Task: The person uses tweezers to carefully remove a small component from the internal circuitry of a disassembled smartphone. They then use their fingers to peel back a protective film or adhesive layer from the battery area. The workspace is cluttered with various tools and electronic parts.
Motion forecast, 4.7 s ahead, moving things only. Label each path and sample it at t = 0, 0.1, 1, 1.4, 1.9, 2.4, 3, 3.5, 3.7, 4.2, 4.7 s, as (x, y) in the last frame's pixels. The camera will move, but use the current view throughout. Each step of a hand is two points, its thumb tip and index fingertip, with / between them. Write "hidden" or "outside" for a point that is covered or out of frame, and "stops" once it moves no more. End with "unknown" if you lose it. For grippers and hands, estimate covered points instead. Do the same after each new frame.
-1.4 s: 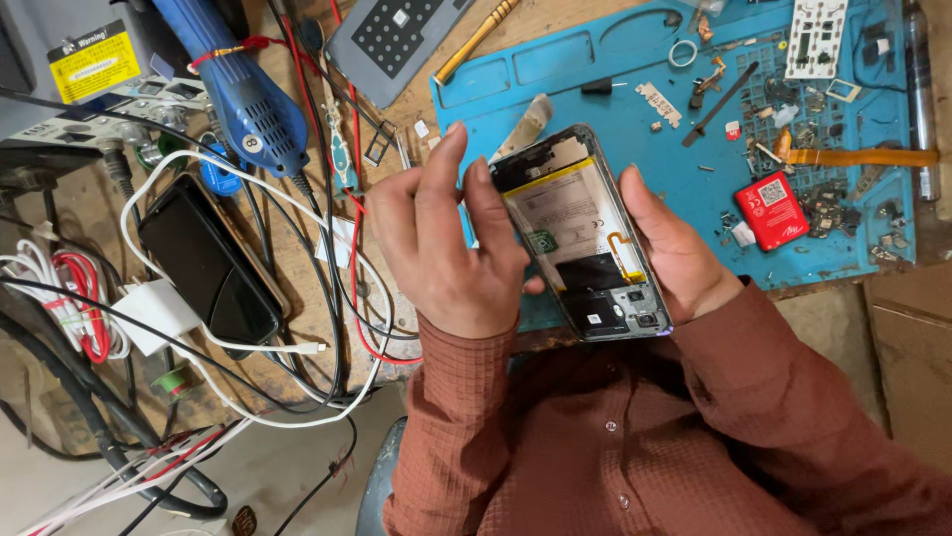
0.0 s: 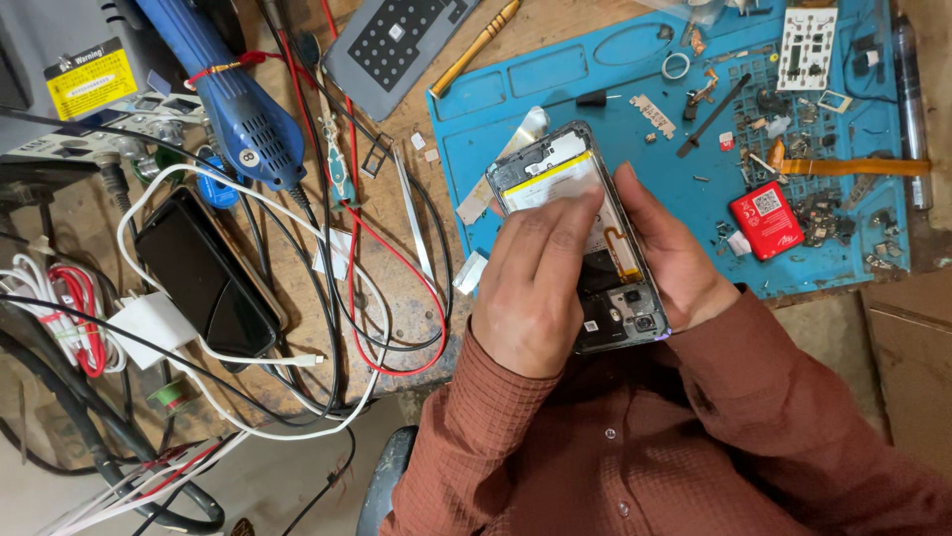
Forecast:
left hand: (562, 255)/(587, 194) (554, 256)/(579, 182) (591, 235)/(591, 218) (591, 230)/(588, 214) (593, 238)/(590, 223) (591, 226)/(585, 213) (591, 220)/(588, 206) (590, 212)/(584, 199) (582, 204)/(576, 190) stops

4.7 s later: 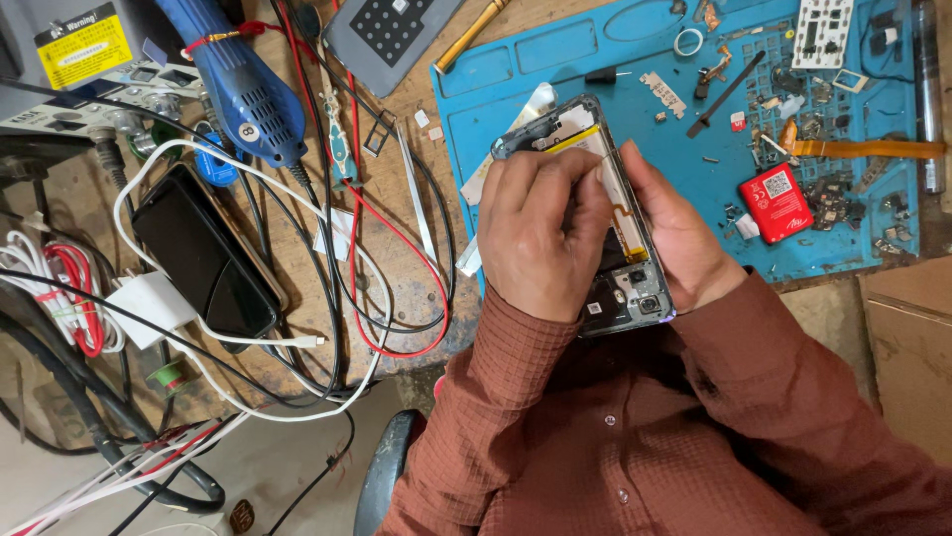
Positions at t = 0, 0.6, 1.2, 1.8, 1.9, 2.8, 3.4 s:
left hand: (593, 175)/(587, 159) (595, 183)/(593, 166) (587, 181)/(582, 165) (589, 185)/(586, 169) (588, 188)/(585, 173) stops
right hand: (633, 147)/(567, 168) (637, 148)/(564, 171) (638, 155)/(581, 182) (633, 152)/(569, 180) (627, 150)/(566, 179) stops

